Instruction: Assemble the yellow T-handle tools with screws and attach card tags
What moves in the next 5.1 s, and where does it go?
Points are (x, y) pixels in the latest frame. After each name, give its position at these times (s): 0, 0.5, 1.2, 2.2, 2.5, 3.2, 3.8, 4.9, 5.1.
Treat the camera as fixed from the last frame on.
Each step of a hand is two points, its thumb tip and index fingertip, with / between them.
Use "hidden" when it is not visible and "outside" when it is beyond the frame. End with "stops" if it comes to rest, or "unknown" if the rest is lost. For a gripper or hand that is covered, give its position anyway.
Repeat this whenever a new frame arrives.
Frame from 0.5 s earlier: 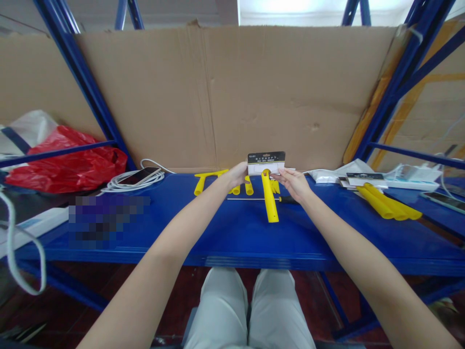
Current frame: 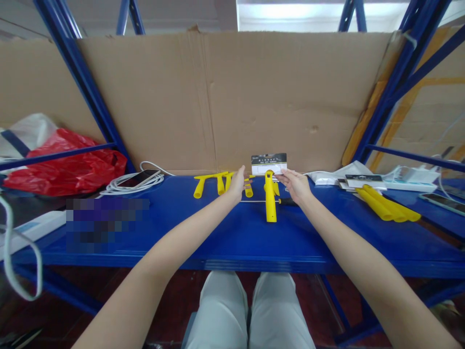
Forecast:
yellow T-handle scraper: (270, 194) (267, 198) (267, 204) (288, 199) (346, 179) (379, 195) stops
black and white card tag: (269, 164) (265, 168) (260, 176) (266, 170) (321, 153) (365, 172) (362, 176) stops
left hand: (244, 163)/(248, 171) (262, 191)/(260, 174) (264, 194)/(261, 175) (261, 203)/(262, 173) (263, 204)/(269, 180) (267, 210)/(275, 193) (268, 211)/(277, 196) (210, 184)/(215, 178) (207, 187)/(208, 182)
right hand: (279, 169)/(280, 170) (274, 173)/(277, 173) (272, 178)/(273, 173) (274, 188)/(264, 182) (318, 170)/(311, 166) (366, 184)/(362, 182) (367, 188)/(362, 188) (312, 175)/(308, 174) (310, 177)/(306, 175)

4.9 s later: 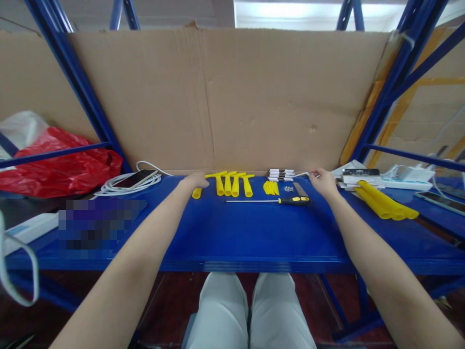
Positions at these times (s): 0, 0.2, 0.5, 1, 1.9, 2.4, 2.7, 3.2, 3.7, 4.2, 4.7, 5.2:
yellow T-handle scraper: (198, 189) (198, 190) (199, 187) (231, 160) (249, 178) (251, 178) (251, 178) (250, 182) stops
metal scraper blade: (300, 189) (300, 189) (300, 189) (300, 189) (300, 189) (300, 189) (298, 188) (300, 183) (281, 180) (275, 182) (273, 182) (266, 176)
left hand: (209, 184)/(213, 177) (205, 187)/(206, 182) (205, 188)/(203, 185) (232, 169)/(230, 165) (246, 189)/(246, 182) (246, 190)/(246, 183) (246, 190)/(247, 182) (243, 192)/(246, 184) stops
right hand: (311, 175)/(306, 173) (309, 176)/(305, 175) (308, 178)/(303, 177) (303, 184)/(302, 187) (298, 194)/(305, 197) (298, 193)/(305, 198) (298, 193)/(302, 196) (299, 182)/(303, 186) (281, 182)/(289, 185) (278, 186)/(286, 188) (278, 188)/(281, 189) (267, 183)/(274, 185)

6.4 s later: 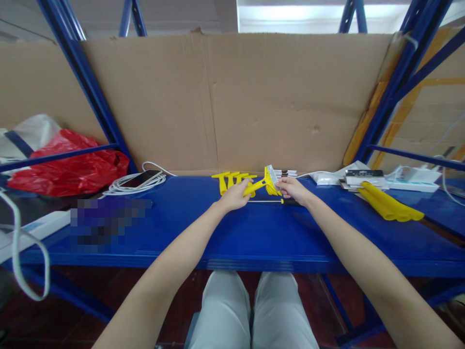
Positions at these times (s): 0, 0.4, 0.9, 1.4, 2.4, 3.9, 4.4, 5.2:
yellow T-handle scraper: (256, 186) (246, 193) (251, 197) (251, 197) (245, 195) stops
metal scraper blade: (273, 178) (263, 184) (273, 194) (275, 195) (263, 187) (262, 188) hidden hidden
small yellow clamp plate: hidden hidden hidden hidden (274, 186) (274, 178) (260, 187) (263, 190)
left hand: (249, 195)/(253, 181) (250, 194)/(264, 183) (258, 198)/(272, 191) (259, 198)/(272, 190) (251, 195)/(260, 183) (250, 196)/(256, 182) (252, 197)/(255, 179) (253, 196)/(261, 182)
right hand: (271, 184)/(278, 185) (262, 191)/(270, 192) (268, 183)/(272, 188) (268, 184)/(273, 188) (276, 190)/(280, 188) (274, 177)/(273, 176) (255, 185)/(265, 189) (264, 179)/(270, 179)

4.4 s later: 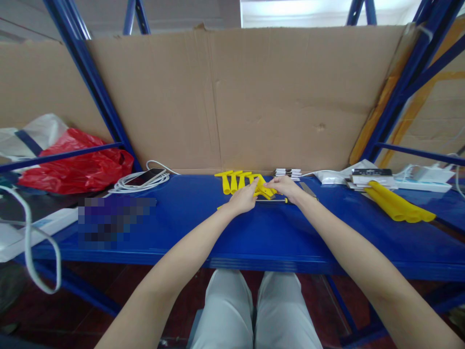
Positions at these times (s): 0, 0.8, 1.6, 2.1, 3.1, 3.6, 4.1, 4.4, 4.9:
small yellow clamp plate: (264, 186) (267, 189) (267, 193) (269, 194) (273, 197) (273, 197) (272, 192) (267, 187) (265, 189)
left hand: (255, 196)/(258, 177) (257, 195)/(264, 180) (257, 198)/(266, 188) (259, 199)/(267, 189) (262, 199)/(270, 193) (261, 198)/(270, 194) (259, 197)/(269, 190) (256, 195)/(262, 185) (254, 195)/(260, 180)
right hand: (259, 184)/(268, 188) (268, 178)/(273, 178) (294, 190)/(293, 191) (293, 189)/(292, 191) (268, 186)/(269, 188) (269, 186)/(269, 187) (271, 180)/(273, 176) (265, 189)/(264, 182) (261, 186)/(260, 184)

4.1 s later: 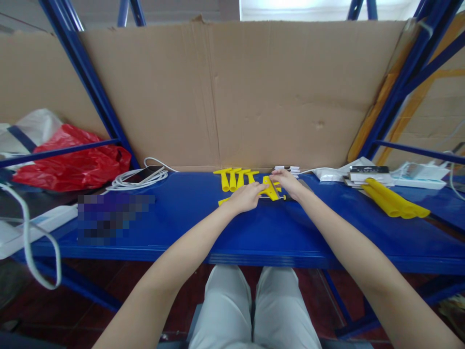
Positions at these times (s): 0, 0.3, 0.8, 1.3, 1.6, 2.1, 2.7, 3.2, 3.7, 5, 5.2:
yellow T-handle scraper: (253, 194) (250, 191) (249, 192) (249, 191) (248, 191) (248, 191) (248, 191) (249, 186) (244, 200) stops
small yellow clamp plate: (270, 189) (265, 184) (263, 186) (263, 185) (264, 184) (263, 185) (263, 185) (260, 179) (258, 177) stops
left hand: (258, 194)/(268, 187) (255, 192)/(260, 183) (253, 192)/(259, 177) (253, 192)/(258, 178) (253, 191)/(259, 177) (253, 192)/(259, 177) (253, 192)/(259, 177) (255, 188)/(260, 175) (261, 188)/(258, 186) stops
right hand: (270, 177)/(272, 173) (264, 186)/(262, 179) (260, 183)/(258, 181) (302, 185)/(301, 188) (297, 186)/(296, 188) (301, 189)/(299, 191) (303, 190)/(299, 191) (292, 182)/(293, 181) (264, 181)/(271, 176) (263, 180)/(267, 176) (263, 179)/(267, 176)

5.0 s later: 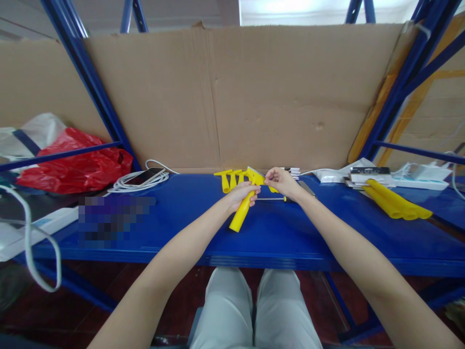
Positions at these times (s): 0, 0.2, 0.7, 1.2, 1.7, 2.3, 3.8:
small yellow clamp plate: (255, 178) (255, 178) (256, 179) (255, 177) (254, 177) (248, 176) (246, 178)
black and yellow screwdriver: (286, 199) (286, 199) (286, 199) (286, 199) (286, 199) (286, 199) (316, 163)
left hand: (263, 188)/(258, 186) (261, 187)/(257, 185) (262, 188)/(259, 187) (262, 186)/(257, 185) (259, 185)/(256, 184) (254, 185)/(252, 182) (252, 186)/(248, 182)
right hand: (263, 181)/(267, 178) (264, 181)/(267, 177) (264, 181)/(268, 176) (264, 180)/(268, 172) (266, 173)/(268, 165) (306, 205)/(300, 193) (343, 150)/(342, 157)

